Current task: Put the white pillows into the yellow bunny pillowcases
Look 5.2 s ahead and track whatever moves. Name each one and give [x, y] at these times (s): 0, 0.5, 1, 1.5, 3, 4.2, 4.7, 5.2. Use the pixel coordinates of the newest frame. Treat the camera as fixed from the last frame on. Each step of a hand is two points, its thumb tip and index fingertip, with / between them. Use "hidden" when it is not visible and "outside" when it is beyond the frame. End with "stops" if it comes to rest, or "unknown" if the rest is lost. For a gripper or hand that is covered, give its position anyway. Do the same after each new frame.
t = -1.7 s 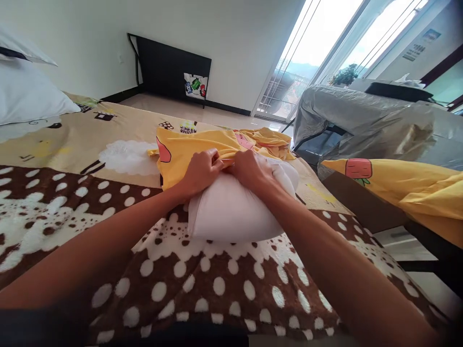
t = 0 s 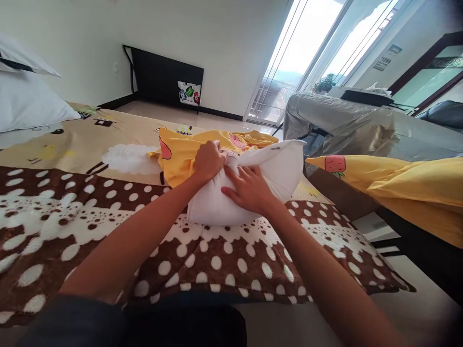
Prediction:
white pillow: [246, 183] [260, 181] [262, 183] [259, 172] [284, 171] [190, 165] [189, 173] [204, 189]
yellow bunny pillowcase: [194, 152] [221, 146] [217, 143] [213, 141] [235, 144] hidden [151, 107] [193, 132]
left hand: [223, 153]/[221, 156] [218, 184]/[220, 179] unknown
right hand: [225, 185]/[227, 167] [257, 162]/[255, 159] [251, 175]/[253, 171] [224, 183]/[224, 165] [262, 200]/[254, 189] [155, 201]/[154, 212] [152, 232]/[154, 233] [185, 220]/[176, 187]

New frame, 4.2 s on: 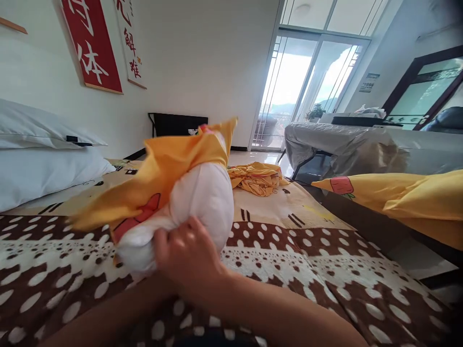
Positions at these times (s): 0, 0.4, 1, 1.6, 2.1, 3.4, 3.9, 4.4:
white pillow: [195, 207] [195, 213] [207, 225] [221, 229] hidden hidden hidden [182, 162]
yellow bunny pillowcase: hidden [170, 174] [198, 179] [210, 184] [203, 181] [184, 159] [194, 164] [215, 112]
right hand: [171, 237]/[170, 246] [169, 263]/[170, 265] [194, 253]/[186, 225] [216, 227]/[216, 224] unknown

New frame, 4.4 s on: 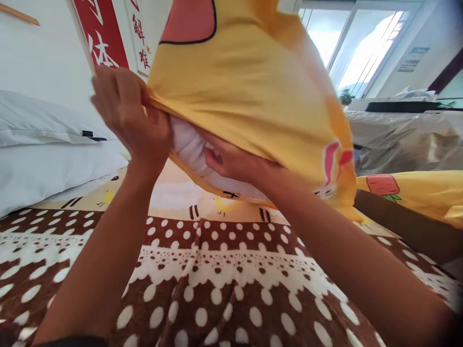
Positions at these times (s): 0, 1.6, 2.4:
white pillow: [206, 159] [208, 195] [224, 211]
yellow bunny pillowcase: [250, 96] [211, 156] [253, 192]
left hand: [150, 104]/[148, 114] [145, 184]/[136, 193] [190, 193]/[183, 208]
right hand: [205, 152]/[189, 129] [268, 181]/[266, 188] [255, 209]/[265, 216]

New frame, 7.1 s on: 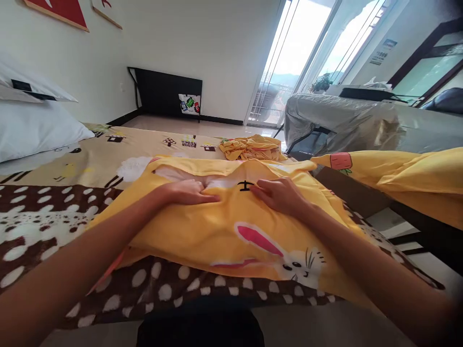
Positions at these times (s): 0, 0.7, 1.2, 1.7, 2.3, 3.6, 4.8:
white pillow: [221, 182] [243, 182] [218, 176] [241, 179] [230, 166] [225, 170] hidden
yellow bunny pillowcase: [231, 220] [232, 220] [223, 216] [236, 215] [236, 211] [236, 203] [228, 152]
right hand: [254, 188]/[265, 197] [293, 193]/[308, 201] [254, 178]/[265, 193] [277, 184]/[287, 195] [280, 140]/[289, 159] [264, 168]/[274, 172] [342, 156]/[351, 124]

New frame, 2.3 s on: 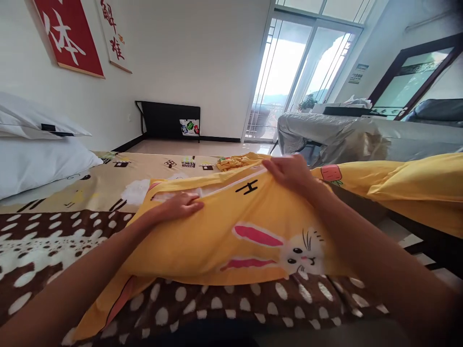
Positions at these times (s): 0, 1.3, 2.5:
yellow bunny pillowcase: [228, 227] [230, 219] [215, 175]
left hand: [206, 203]/[197, 209] [171, 183]/[167, 186] [116, 173]/[102, 143]
right hand: [260, 161]/[272, 176] [252, 185]/[264, 188] [315, 172]/[318, 145]

